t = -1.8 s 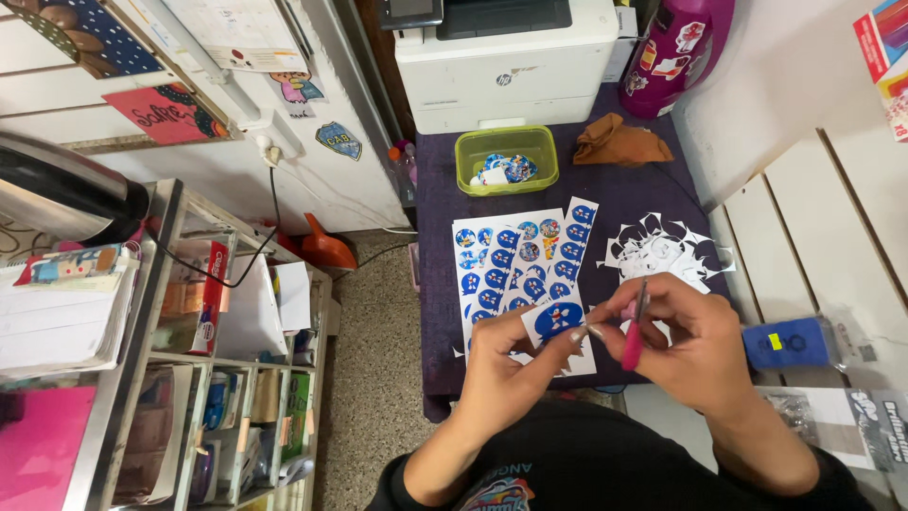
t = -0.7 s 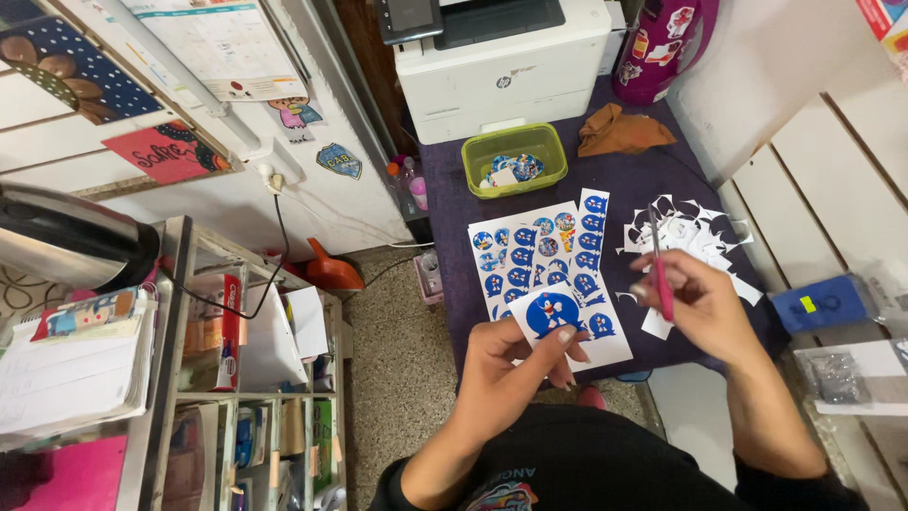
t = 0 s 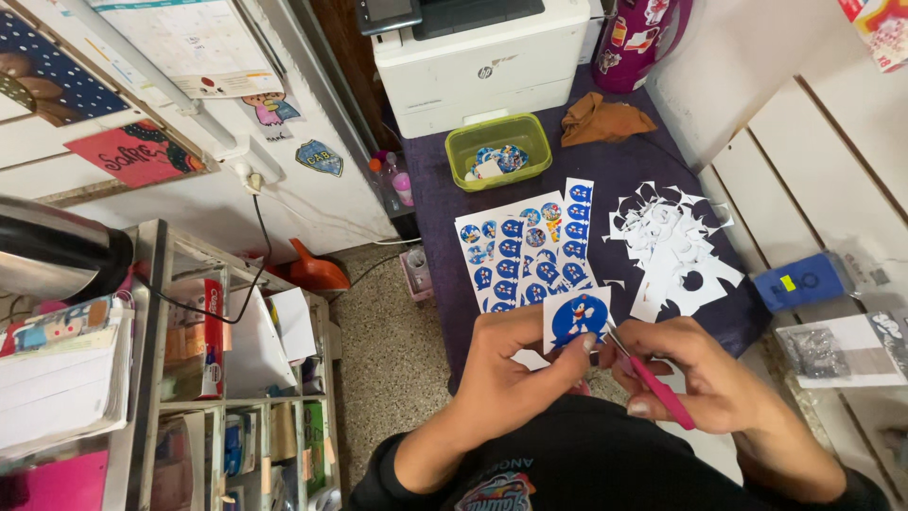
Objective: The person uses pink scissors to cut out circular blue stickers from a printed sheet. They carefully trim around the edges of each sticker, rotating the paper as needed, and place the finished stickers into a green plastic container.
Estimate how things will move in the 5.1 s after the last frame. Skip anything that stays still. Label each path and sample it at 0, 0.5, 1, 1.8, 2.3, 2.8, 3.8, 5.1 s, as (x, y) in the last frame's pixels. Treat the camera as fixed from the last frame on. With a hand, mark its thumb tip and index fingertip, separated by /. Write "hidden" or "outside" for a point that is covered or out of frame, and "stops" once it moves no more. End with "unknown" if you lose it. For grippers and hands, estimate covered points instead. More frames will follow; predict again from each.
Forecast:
pink-handled scissors: (641, 370) (676, 346) (707, 325) (741, 318) (754, 320) (755, 332) (745, 306) (724, 305)
round blue character sticker: (579, 319) (616, 293) (649, 277) (686, 271) (694, 276) (697, 281) (685, 264) (685, 259)
left hand: (588, 335)/(582, 370) (629, 308)/(620, 343) (658, 289)/(651, 320) (695, 283)/(685, 318) (706, 288)/(696, 321) (708, 313)/(684, 341) (712, 283)/(710, 325) (699, 256)/(683, 297)
right hand: (627, 410)/(612, 373) (669, 385)/(649, 359) (703, 360)/(669, 338) (740, 354)/(694, 329) (766, 357)/(702, 336) (768, 375)/(725, 350) (759, 342)/(692, 334) (724, 334)/(696, 329)

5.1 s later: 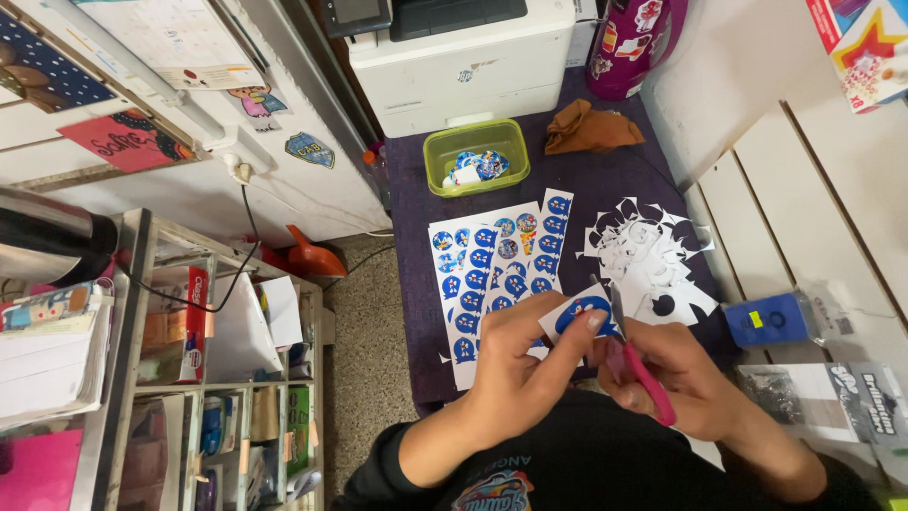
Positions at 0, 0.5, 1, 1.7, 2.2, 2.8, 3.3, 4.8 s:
round blue character sticker: (585, 317) (579, 320) (585, 327) (583, 338) (581, 347) (580, 334) (579, 335) (581, 324)
left hand: (595, 316)/(581, 354) (591, 321)/(576, 359) (596, 322)/(590, 358) (596, 331)/(564, 367) (599, 342)/(549, 373) (598, 339)/(575, 366) (592, 330)/(593, 344) (597, 327)/(589, 357)

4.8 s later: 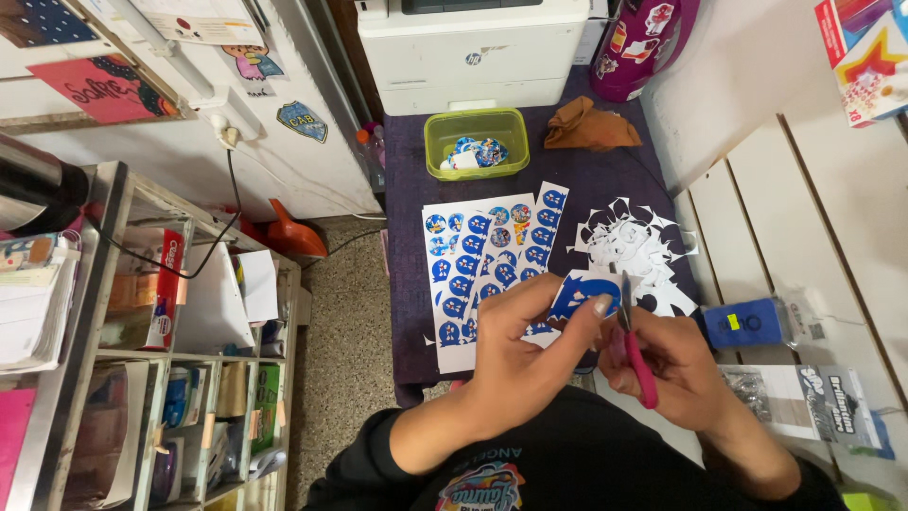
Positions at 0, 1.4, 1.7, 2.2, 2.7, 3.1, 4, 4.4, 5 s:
pink-handled scissors: (633, 343) (635, 346) (634, 348) (636, 359) (641, 367) (638, 351) (651, 350) stops
round blue character sticker: (586, 298) (588, 299) (586, 306) (582, 326) (583, 344) (587, 330) (652, 330) (644, 331) (616, 332)
left hand: (602, 301)/(591, 331) (598, 296)/(591, 315) (595, 302)/(588, 314) (595, 322)/(578, 339) (600, 338)/(551, 368) (599, 327)/(587, 321) (632, 326)/(631, 347) (622, 324)/(622, 334) (607, 320)/(611, 322)
right hand: (606, 379)/(602, 353) (617, 378)/(607, 354) (615, 382)/(610, 359) (620, 400)/(615, 366) (631, 411)/(616, 365) (623, 395)/(616, 359) (635, 384)/(624, 363) (635, 381)/(627, 368) (647, 403)/(612, 362)

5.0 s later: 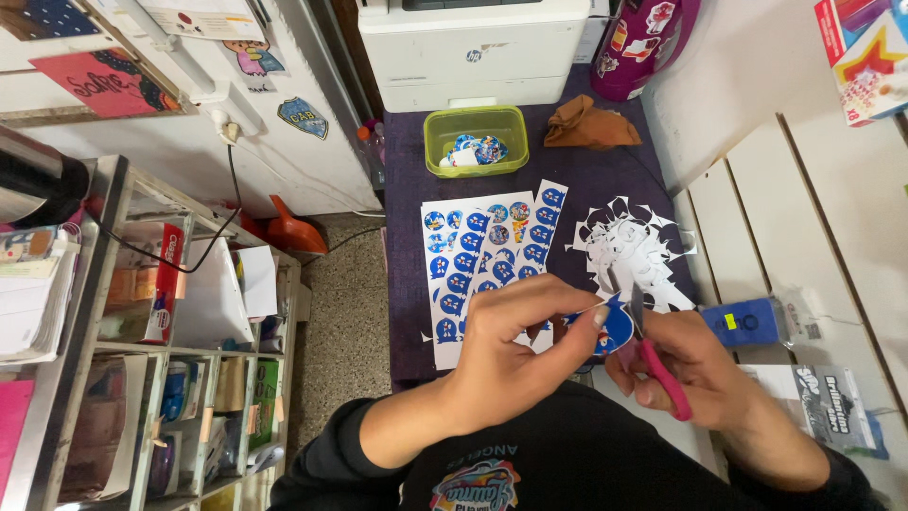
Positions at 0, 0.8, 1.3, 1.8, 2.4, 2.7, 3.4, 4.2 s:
pink-handled scissors: (648, 351) (639, 351) (654, 355) (649, 355) (651, 360) (651, 352) (669, 353) (647, 341)
round blue character sticker: (607, 326) (598, 322) (594, 318) (592, 328) (590, 339) (604, 333) (640, 348) (605, 334)
left hand: (599, 314)/(603, 316) (593, 314)/(592, 317) (593, 305)/(595, 308) (591, 315)/(594, 318) (598, 321)/(595, 333) (604, 317)/(608, 324) (625, 333)/(623, 365) (600, 309)/(599, 331)
right hand: (638, 398)/(605, 357) (619, 390)/(619, 361) (657, 403)/(611, 363) (639, 403)/(634, 367) (636, 407)/(627, 366) (634, 394)/(648, 377) (672, 396)/(620, 376) (651, 385)/(635, 366)

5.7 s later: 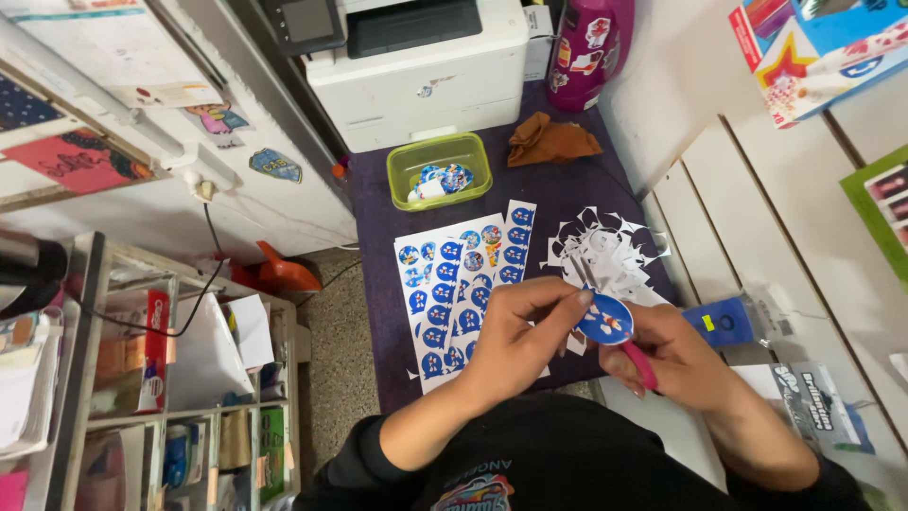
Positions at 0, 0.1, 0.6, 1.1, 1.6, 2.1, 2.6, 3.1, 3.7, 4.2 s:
pink-handled scissors: (624, 338) (625, 310) (632, 254) (600, 271) (623, 266) (587, 265) (542, 283) (531, 279) (559, 244) (539, 256)
round blue character sticker: (604, 319) (609, 287) (588, 256) (567, 283) (597, 284) (531, 273) (498, 288) (482, 281) (471, 263) (477, 273)
left hand: (586, 293)/(594, 320) (594, 265)/(604, 287) (580, 264)/(579, 249) (528, 259)/(541, 258) (561, 265)/(570, 258) (530, 287)/(528, 286) (492, 303)/(494, 303) (477, 296)/(477, 294) (463, 281)/(463, 276) (460, 293)/(458, 286)
right hand: (599, 362)/(601, 364) (602, 328)/(606, 330) (590, 266)/(610, 246) (565, 289)/(580, 263) (597, 291)/(610, 266) (557, 288)/(569, 268) (515, 308)/(526, 283) (494, 301)/(510, 274) (519, 265)/(532, 246) (498, 287)/(508, 264)

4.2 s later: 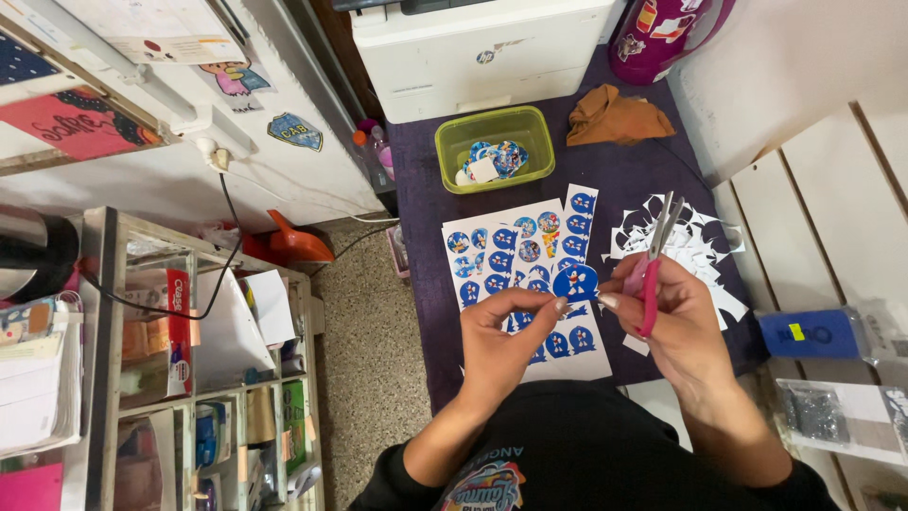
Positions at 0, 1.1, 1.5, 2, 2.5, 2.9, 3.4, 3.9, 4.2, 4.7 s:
pink-handled scissors: (654, 270) (675, 263) (764, 248) (742, 269) (655, 281) (672, 295) (666, 346) (622, 319) (652, 311) (670, 313)
round blue character sticker: (576, 284) (593, 307) (576, 297) (584, 292) (593, 284) (515, 184) (503, 159) stops
round blue character sticker: (537, 290) (537, 290) (537, 290) (537, 290) (537, 290) (537, 290) (537, 290) (537, 290) (533, 282) (566, 286)
left hand: (560, 307)/(558, 300) (577, 333)/(576, 322) (563, 321)/(562, 319) (570, 314)/(570, 312) (527, 284)/(524, 278) (513, 182)/(509, 176) (486, 241)/(479, 230) (545, 302)/(515, 280) (524, 281)/(517, 269) (548, 279)/(542, 269)
right hand: (601, 302)/(612, 275) (620, 284)/(636, 265) (703, 252)/(726, 251) (686, 278)/(702, 258) (602, 300)/(626, 281) (620, 309)/(645, 295) (630, 355)/(637, 349) (609, 335)/(625, 319) (637, 327)/(650, 308) (641, 333)/(646, 306)

